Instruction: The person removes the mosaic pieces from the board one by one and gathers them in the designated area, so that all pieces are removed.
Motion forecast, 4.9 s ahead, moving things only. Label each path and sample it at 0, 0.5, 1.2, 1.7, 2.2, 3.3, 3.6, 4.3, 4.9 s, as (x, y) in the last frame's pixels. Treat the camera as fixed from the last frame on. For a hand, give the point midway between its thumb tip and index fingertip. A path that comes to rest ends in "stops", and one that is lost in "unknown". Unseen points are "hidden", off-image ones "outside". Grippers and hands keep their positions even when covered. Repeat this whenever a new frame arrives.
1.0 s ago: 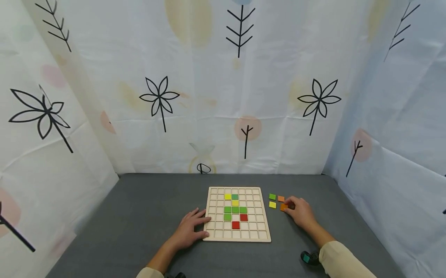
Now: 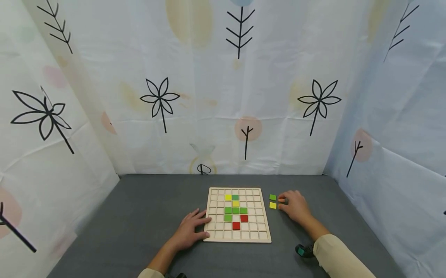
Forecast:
light green square tile: (244, 211) (244, 211) (244, 211) (244, 211) (244, 211) (243, 210) (244, 210) (247, 208) (258, 202)
right hand: (278, 204) (265, 200) (248, 211) (243, 211) (242, 211) (242, 212) (242, 212) (246, 210) (257, 204)

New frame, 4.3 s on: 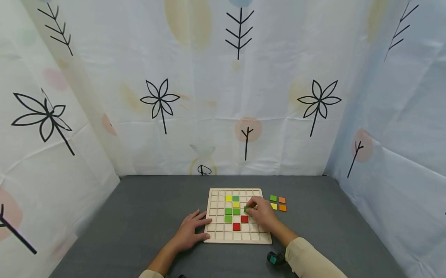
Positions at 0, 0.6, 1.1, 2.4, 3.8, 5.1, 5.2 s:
light green square tile: (247, 209) (258, 203) (270, 194) (291, 201) stops
right hand: (246, 211) (257, 205) (269, 196) (291, 202) (292, 203) (271, 208) (269, 209)

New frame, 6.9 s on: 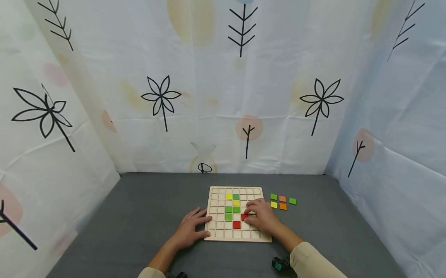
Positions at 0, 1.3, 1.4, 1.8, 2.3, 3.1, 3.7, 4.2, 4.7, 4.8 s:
red square tile: (245, 217) (245, 218) (245, 218) (245, 217) (249, 213) (270, 205) (285, 206) (294, 206) stops
right hand: (244, 218) (244, 219) (244, 219) (245, 218) (249, 216) (269, 208) (285, 209) (293, 208) stops

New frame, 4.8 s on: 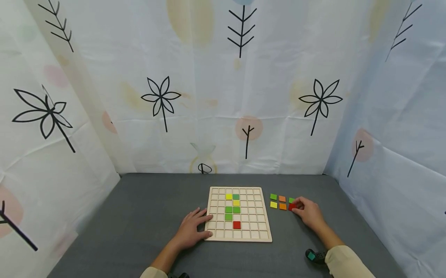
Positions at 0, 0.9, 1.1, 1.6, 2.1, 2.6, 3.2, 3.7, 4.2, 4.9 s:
right hand: (293, 209) (292, 209) (292, 206) (284, 198) (270, 191) (255, 196) (239, 199) (236, 198) stops

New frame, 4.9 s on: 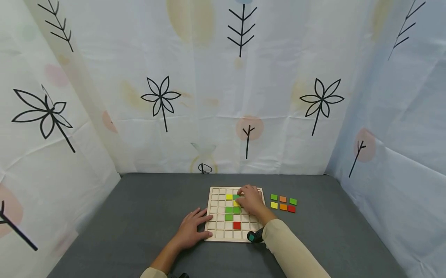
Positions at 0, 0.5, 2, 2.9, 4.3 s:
darker green square tile: (236, 197) (236, 196) (263, 190) (274, 190) hidden
right hand: (236, 198) (235, 196) (262, 192) (276, 191) (264, 192)

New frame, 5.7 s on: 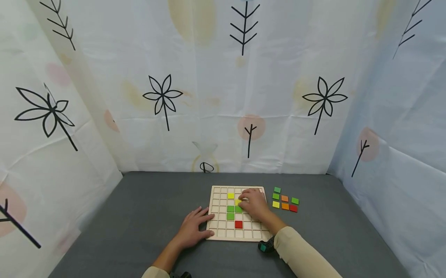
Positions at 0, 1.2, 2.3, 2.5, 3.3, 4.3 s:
yellow square tile: (238, 202) (238, 202) (238, 202) (240, 201) (264, 194) (287, 191)
right hand: (238, 203) (238, 203) (237, 203) (238, 202) (264, 194) (288, 191)

